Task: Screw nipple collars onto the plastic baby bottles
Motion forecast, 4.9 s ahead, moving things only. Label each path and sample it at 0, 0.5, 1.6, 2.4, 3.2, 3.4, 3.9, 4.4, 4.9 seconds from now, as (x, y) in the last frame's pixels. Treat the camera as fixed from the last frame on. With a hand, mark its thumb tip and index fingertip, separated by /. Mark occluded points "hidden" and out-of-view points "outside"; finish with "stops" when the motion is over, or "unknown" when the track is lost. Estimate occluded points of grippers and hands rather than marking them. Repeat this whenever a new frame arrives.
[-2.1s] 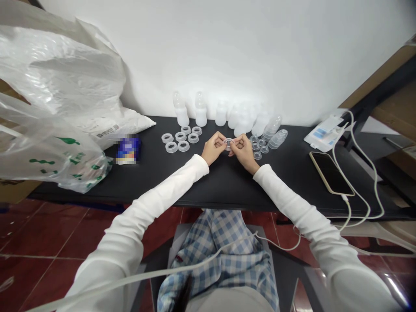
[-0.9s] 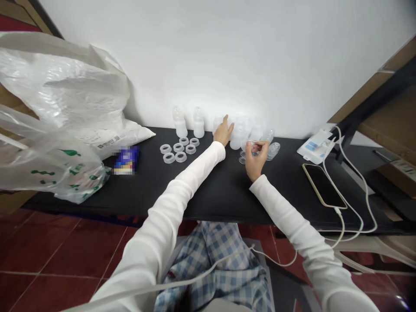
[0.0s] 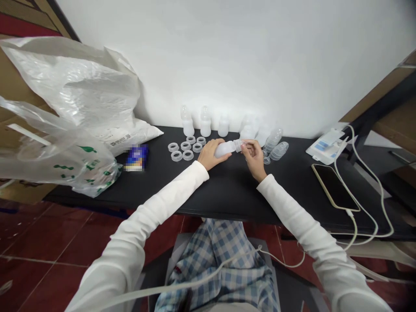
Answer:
frosted plastic baby bottle: (223, 150) (220, 155) (224, 152) (223, 149) (221, 145) (224, 152) (224, 160) (227, 157) (229, 155)
collar with clear nipple: (239, 146) (232, 153) (234, 155) (234, 151) (231, 143) (236, 148) (235, 157) (235, 155) (241, 154)
clear dome cap: (283, 148) (283, 148) (283, 148) (283, 148) (259, 141) (244, 146) (240, 156) (240, 154) (245, 153)
left hand: (230, 155)/(225, 144) (227, 156)/(225, 149) (229, 156)/(231, 150) (227, 153)/(227, 146) (225, 149)/(221, 137) (229, 154)/(226, 143) (227, 147)/(230, 153) (225, 147)/(228, 150) (236, 162)/(229, 147)
right hand: (241, 145)/(241, 143) (235, 155)/(235, 153) (235, 150)/(238, 159) (236, 151)/(235, 145) (258, 139)/(257, 134) (242, 147)/(242, 143) (236, 151)/(234, 154) (235, 147)/(234, 148) (246, 146)/(242, 146)

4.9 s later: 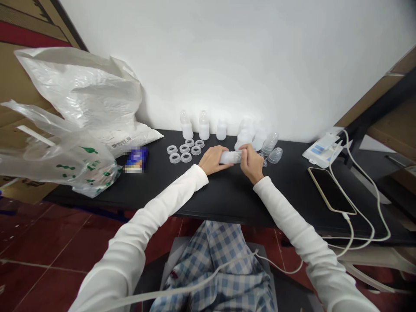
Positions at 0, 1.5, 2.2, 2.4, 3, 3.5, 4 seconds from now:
frosted plastic baby bottle: (226, 158) (215, 129) (213, 135) stops
frosted plastic baby bottle: (222, 131) (222, 131) (222, 148) (221, 148) (219, 145) stops
collar with clear nipple: (237, 157) hidden (213, 125) stops
clear dome cap: (242, 156) hidden (214, 120) stops
translucent collar ring: (196, 151) hidden hidden hidden (204, 153) (208, 146) (225, 153)
clear silicone nipple: hidden hidden hidden hidden (252, 157) (247, 156) (230, 156)
left hand: (233, 165)/(227, 151) (227, 122)/(227, 120) (227, 140)/(228, 135) (221, 144)/(222, 133) (202, 158)/(204, 153) (212, 152)/(207, 151) (222, 148)/(220, 153)
right hand: (243, 149)/(239, 150) (242, 152)/(237, 157) (236, 153)/(237, 158) (240, 159)/(244, 162) (257, 163)/(251, 163) (244, 153)/(237, 149) (233, 155)/(233, 151)

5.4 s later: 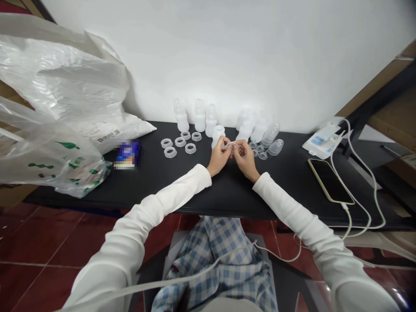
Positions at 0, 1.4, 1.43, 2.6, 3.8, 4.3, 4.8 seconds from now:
translucent collar ring: (229, 146) (233, 146) (233, 146) (233, 146) (234, 146) (238, 138) (240, 139)
clear silicone nipple: (231, 149) (233, 148) (233, 148) (233, 147) (235, 147) (242, 139) (244, 140)
left hand: (237, 144)/(230, 145) (233, 146)/(231, 144) (233, 146)/(231, 144) (232, 148)/(229, 144) (230, 145)/(231, 141) (223, 143)/(210, 129) (223, 148)/(221, 135)
right hand: (232, 145)/(232, 145) (234, 145)/(234, 145) (234, 146)/(234, 144) (230, 149)/(234, 144) (239, 142)/(232, 142) (239, 141)/(241, 135) (241, 139)/(243, 133)

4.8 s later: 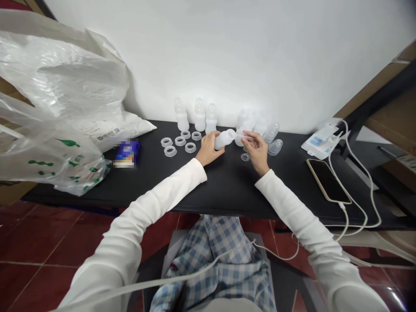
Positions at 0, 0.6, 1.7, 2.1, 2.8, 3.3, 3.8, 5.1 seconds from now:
frosted plastic baby bottle: (224, 140) (215, 147) (217, 145) (223, 146) (219, 139) (217, 138) (218, 139) (223, 152)
clear dome cap: (277, 146) (277, 146) (277, 146) (277, 146) (278, 145) (279, 140) (254, 139) (244, 148)
translucent collar ring: (239, 139) (231, 145) (233, 147) (234, 150) (232, 139) (228, 138) (231, 139) (238, 149)
clear silicone nipple: (244, 140) (236, 145) (239, 147) (239, 151) (238, 139) (233, 138) (236, 139) hidden
left hand: (222, 148)/(221, 135) (216, 149)/(217, 139) (217, 151)/(219, 136) (217, 148)/(220, 141) (214, 142)/(218, 138) (208, 143)/(215, 136) (213, 144)/(214, 134) (224, 140)/(222, 147)
right hand: (241, 139)/(242, 133) (233, 148)/(234, 146) (232, 153)/(232, 140) (233, 148)/(235, 156) (258, 131)/(253, 134) (278, 139)/(283, 134) (251, 136)/(250, 134) (245, 139)/(243, 146)

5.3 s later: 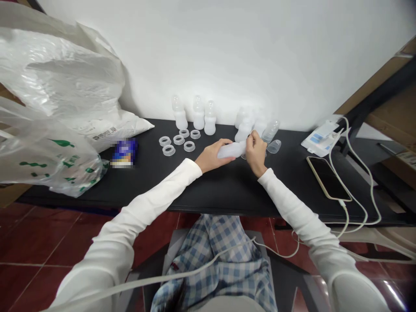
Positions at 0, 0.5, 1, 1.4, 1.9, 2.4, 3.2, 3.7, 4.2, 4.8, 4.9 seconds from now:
frosted plastic baby bottle: (229, 152) (227, 146) (223, 133) (224, 128) (223, 128) (221, 124) stops
clear dome cap: (248, 146) (243, 145) (224, 117) (226, 112) (225, 110) (222, 106) (223, 103) stops
translucent collar ring: (243, 148) (237, 145) (224, 123) (225, 118) (225, 117) (222, 113) stops
translucent collar ring: (189, 146) (189, 146) (189, 146) (189, 146) (189, 146) (189, 146) (189, 146) (189, 146) (221, 148) (221, 137) (222, 138)
clear silicone nipple: hidden hidden (224, 118) (226, 113) (225, 111) (222, 107) stops
clear silicone nipple: (244, 155) (244, 155) (244, 155) (244, 155) (244, 155) hidden hidden (243, 150) (242, 149) (233, 146) (231, 146)
left hand: (234, 157)/(231, 144) (228, 151)/(226, 140) (227, 139)/(219, 134) (228, 133)/(220, 132) (223, 137)/(219, 134) (228, 142)/(226, 131) (217, 139)/(213, 127) (207, 144)/(205, 132) (224, 149)/(222, 142) (217, 128)/(216, 137) (218, 128)/(217, 138)
right hand: (249, 133)/(247, 142) (239, 139)/(240, 142) (249, 138)/(245, 138) (247, 142)/(245, 146) (249, 141)/(246, 147) (247, 142)/(243, 147) (237, 147)/(243, 154) (238, 149)/(241, 150) (244, 149)/(238, 148) (236, 144)/(231, 142) (235, 144)/(231, 141)

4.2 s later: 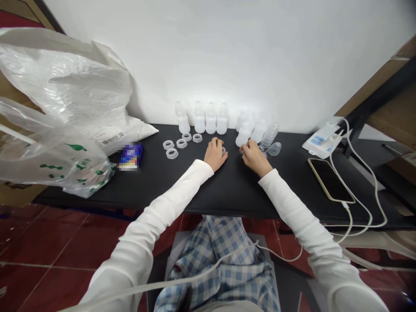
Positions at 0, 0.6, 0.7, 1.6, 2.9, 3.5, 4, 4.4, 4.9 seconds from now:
translucent collar ring: (222, 151) (222, 140) (223, 141) (227, 147) (234, 147) (234, 150) (233, 150) stops
clear silicone nipple: (242, 152) (233, 149) (232, 149) (230, 150) (235, 148) (234, 151) (233, 152) stops
left hand: (225, 152)/(224, 145) (218, 131)/(218, 140) (219, 131)/(219, 141) (227, 136)/(224, 143) (236, 145)/(231, 144) (237, 149)/(229, 148) (236, 147)/(229, 149) (236, 148)/(229, 149) (234, 150)/(230, 150)
right hand: (245, 152)/(240, 151) (236, 147)/(232, 145) (235, 147)/(232, 144) (233, 148)/(230, 146) (237, 146)/(239, 144) (234, 148)/(239, 148) (233, 147)/(238, 149) (231, 148)/(233, 148) (230, 149)/(234, 150)

